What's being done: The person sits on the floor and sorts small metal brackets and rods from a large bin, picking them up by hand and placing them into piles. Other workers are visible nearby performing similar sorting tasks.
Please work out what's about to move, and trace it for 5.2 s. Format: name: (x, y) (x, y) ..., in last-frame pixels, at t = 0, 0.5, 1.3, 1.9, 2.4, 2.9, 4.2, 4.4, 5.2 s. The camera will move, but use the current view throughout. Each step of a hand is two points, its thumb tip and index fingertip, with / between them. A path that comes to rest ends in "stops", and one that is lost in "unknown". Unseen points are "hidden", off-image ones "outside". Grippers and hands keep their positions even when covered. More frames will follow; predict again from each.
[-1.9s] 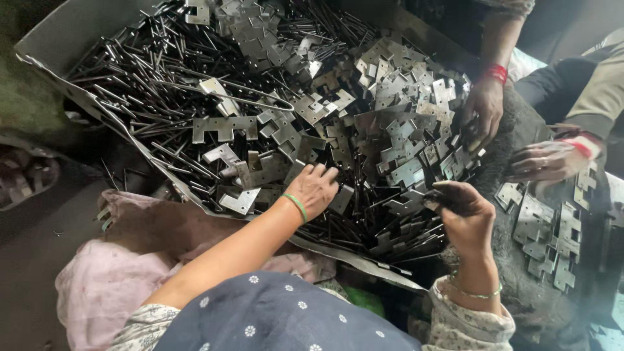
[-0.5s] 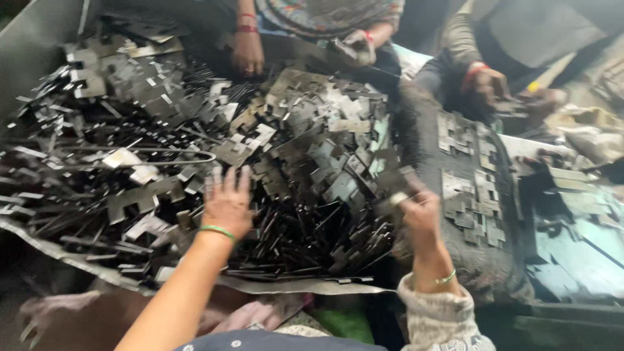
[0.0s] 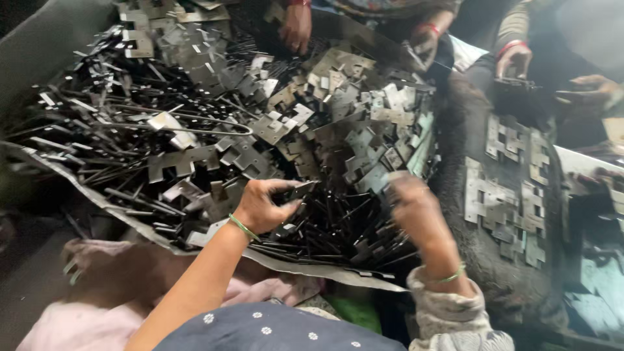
notched steel hinge leaf: (295, 189) (289, 201) (234, 197) (308, 215) (489, 185) (474, 201) hidden hidden hidden
notched steel hinge leaf: hidden (330, 145) (388, 184) (314, 218) (493, 194) (489, 199) hidden hidden hidden
notched steel hinge leaf: hidden (216, 204) (216, 204) (216, 204) (220, 196) (223, 190) (271, 224) (242, 210) (261, 252)
notched steel hinge leaf: hidden hidden hidden hidden hidden hidden hidden (296, 156) (319, 212)
left hand: (295, 203)/(296, 186) (277, 207)/(275, 194) (258, 191)/(260, 186) (324, 237)/(306, 209) (215, 220)/(224, 188) (200, 194)/(203, 182) (270, 222)/(270, 219) (253, 215)/(254, 202) (260, 227)/(279, 216)
right hand: (408, 205)/(392, 181) (336, 172)/(347, 130) (401, 203)/(399, 187) (321, 247)/(320, 217) (485, 219)/(488, 202) (494, 209)/(494, 208) (294, 174)/(293, 168) (301, 157)/(304, 149) (337, 233)/(332, 216)

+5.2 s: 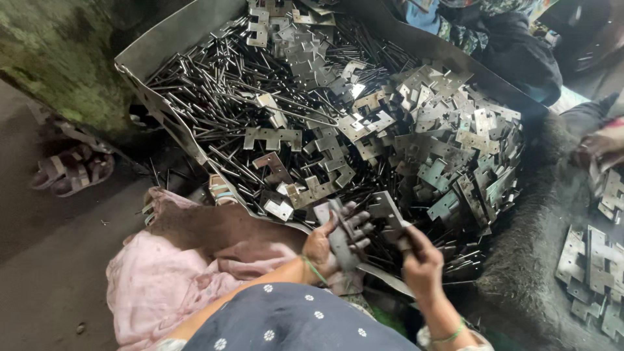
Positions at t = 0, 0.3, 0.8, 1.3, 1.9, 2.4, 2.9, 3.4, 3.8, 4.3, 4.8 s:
notched steel hinge leaf: (338, 232) (375, 231) (604, 264) hidden hidden hidden hidden hidden hidden hidden hidden
notched steel hinge leaf: (389, 214) (380, 231) (605, 268) hidden hidden hidden hidden hidden hidden hidden hidden
brownish steel hinge leaf: (312, 191) (312, 191) (308, 198) (283, 155) (341, 213) (337, 221) (332, 219) (450, 240) (591, 271) hidden hidden
notched steel hinge leaf: hidden hidden hidden hidden (445, 209) (429, 238) (391, 216) (453, 248) (604, 275) hidden hidden
notched steel hinge leaf: hidden hidden hidden (299, 203) (299, 203) (299, 203) (299, 203) (299, 203) (299, 203) (281, 172) (369, 191)
left hand: (332, 212)/(351, 207) (386, 254)/(376, 214) (278, 214)/(297, 203) (259, 137)/(265, 136) (340, 212)/(339, 209) (331, 220)/(331, 220) (331, 202)/(343, 193) (340, 218)/(337, 191) (302, 193)/(313, 177) (279, 173)/(285, 147) (365, 191)/(372, 183)
right hand: (402, 240)/(401, 222) (386, 256)/(389, 228) (576, 266)/(590, 240) (446, 204)/(459, 173) (445, 211)/(449, 195) (450, 228)/(444, 217) (390, 233)/(394, 202) (462, 262)/(458, 233) (609, 274)/outside (416, 221)/(428, 183) (445, 222)/(443, 203)

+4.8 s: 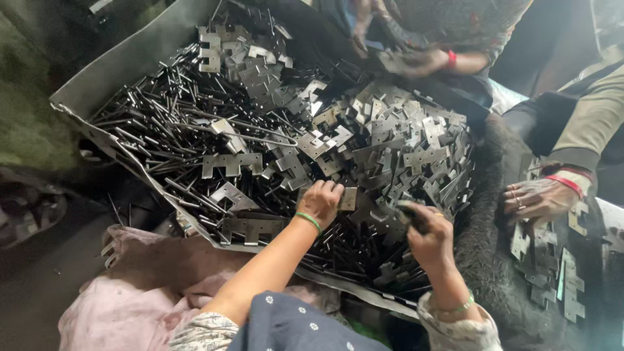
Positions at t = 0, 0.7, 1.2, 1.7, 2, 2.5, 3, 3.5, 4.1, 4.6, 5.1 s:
notched steel hinge leaf: (336, 198) (316, 230) (434, 212) hidden hidden hidden hidden hidden hidden hidden hidden
notched steel hinge leaf: (402, 212) (342, 227) (439, 218) hidden hidden hidden hidden hidden hidden hidden hidden
notched steel hinge leaf: (252, 229) (252, 229) (258, 201) (265, 172) (272, 185) (303, 206) (304, 223) (329, 254) (560, 228) (542, 240) hidden
notched steel hinge leaf: hidden hidden hidden hidden hidden (410, 236) (377, 211) (333, 257) (562, 234) (546, 245) hidden
notched steel hinge leaf: (234, 197) (234, 197) (234, 197) (234, 197) (234, 197) (234, 197) (234, 197) (234, 197) (236, 187) (305, 191) (265, 175)
left hand: (332, 198)/(339, 190) (309, 208)/(322, 212) (272, 219)/(287, 200) (253, 158)/(251, 148) (254, 165)/(265, 159) (311, 209)/(308, 208) (309, 207)/(316, 200) (300, 214)/(339, 226) (251, 190)/(228, 164) (292, 193)/(295, 186) (282, 201)/(284, 173)
right hand: (408, 221)/(405, 203) (357, 253)/(358, 231) (444, 239)/(452, 219) (460, 226)/(465, 208) (402, 216)/(406, 182) (430, 244)/(423, 228) (397, 231)/(392, 213) (332, 251)/(316, 231) (545, 234)/(551, 227) (410, 234)/(410, 216) (389, 226)/(385, 205)

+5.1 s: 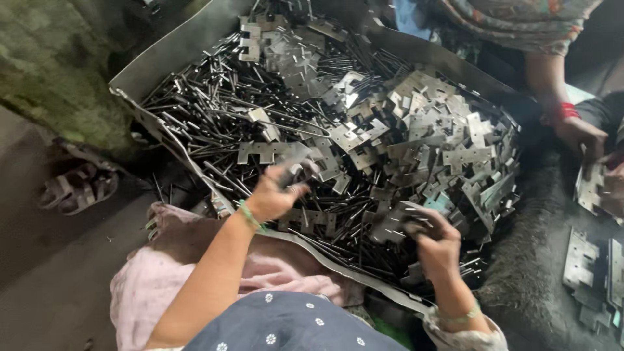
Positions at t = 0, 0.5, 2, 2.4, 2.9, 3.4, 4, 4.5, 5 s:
notched steel hinge leaf: (293, 168) (322, 205) hidden hidden hidden hidden hidden hidden hidden
notched steel hinge leaf: (310, 221) hidden (270, 167) (301, 188) (208, 177) (330, 223) (439, 214) (571, 253) hidden
notched steel hinge leaf: hidden hidden hidden (407, 208) (326, 208) (335, 230) (443, 220) (576, 257) hidden
shiny steel hinge leaf: hidden hidden hidden hidden hidden hidden (307, 180) (309, 214) (314, 245)
left hand: (307, 195)/(311, 167) (335, 202)/(339, 194) (274, 158)/(282, 148) (298, 188)/(304, 187) (241, 192)/(225, 136) (336, 204)/(346, 212) (300, 184)/(310, 171) (313, 185)/(318, 183) (291, 209)/(331, 211)
right hand: (414, 230)/(412, 208) (396, 242)/(395, 223) (432, 226)/(441, 198) (411, 203)/(402, 191) (339, 223)/(337, 209) (337, 254)/(337, 224) (450, 246)/(449, 226) (569, 255)/(580, 238) (345, 253)/(332, 230)

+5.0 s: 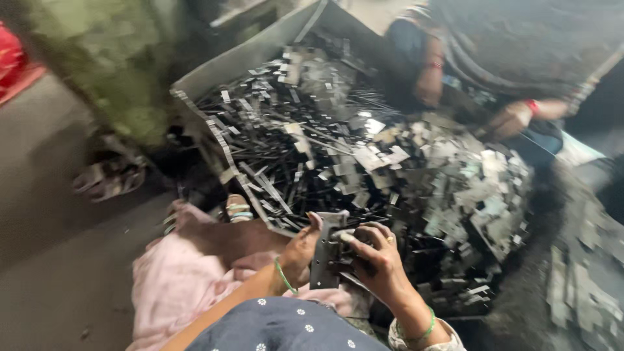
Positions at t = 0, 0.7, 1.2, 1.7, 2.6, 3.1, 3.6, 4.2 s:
shiny steel hinge leaf: (327, 251) (263, 220) (238, 247) (251, 222) (281, 197) (282, 215) (318, 231) (448, 249)
notched steel hinge leaf: hidden hidden hidden hidden hidden (385, 214) (376, 227) (451, 253)
left hand: (308, 215)/(344, 222) (243, 222)/(266, 206) (230, 229)/(242, 222) (261, 227)/(257, 211) (288, 181)/(294, 183) (293, 201)/(298, 198) (324, 220)/(337, 209) (349, 200)/(370, 185)
right hand: (355, 261)/(345, 237) (274, 244)/(260, 235) (243, 159)/(230, 153) (334, 177)/(341, 155) (396, 229)/(375, 209) (399, 225)/(392, 208) (389, 254)/(376, 223) (463, 258)/(451, 238)

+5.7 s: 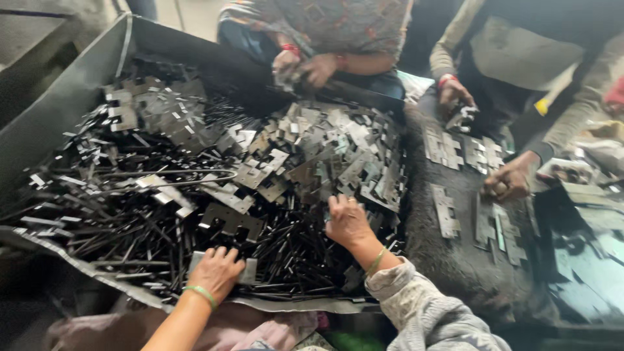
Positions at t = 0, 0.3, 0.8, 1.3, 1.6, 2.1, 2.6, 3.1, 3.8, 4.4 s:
notched steel hinge leaf: (224, 267) (196, 242) (278, 269) (448, 201) (462, 218) (460, 222) (460, 222) hidden hidden hidden
notched steel hinge leaf: hidden (348, 220) (285, 274) (452, 206) (468, 221) (464, 225) (464, 225) hidden hidden hidden
dark steel hinge leaf: (232, 222) (232, 222) (232, 222) (232, 222) (232, 228) (156, 216) (237, 241) (226, 240) (294, 237) (527, 189)
notched steel hinge leaf: hidden hidden hidden hidden hidden hidden (321, 204) (333, 254) (299, 248) (531, 193)
notched steel hinge leaf: hidden hidden (221, 197) (221, 197) (221, 197) (221, 197) (221, 197) (221, 197) (221, 197) (244, 249)
left hand: (230, 273)/(236, 268) (212, 242)/(217, 238) (270, 244)/(292, 251) (222, 232)/(192, 200) (231, 229)/(215, 205) (176, 243)/(161, 210) (242, 238)/(243, 234) (229, 239)/(230, 238) (282, 243)/(275, 212) (234, 253)/(245, 242)
right hand: (328, 219)/(333, 206) (357, 217)/(357, 209) (296, 288)/(281, 263) (446, 216)/(454, 200) (465, 238)/(465, 218) (340, 220)/(336, 189) (337, 219)/(318, 216) (344, 250)/(331, 223) (309, 264)/(305, 236) (517, 200)/(541, 180)

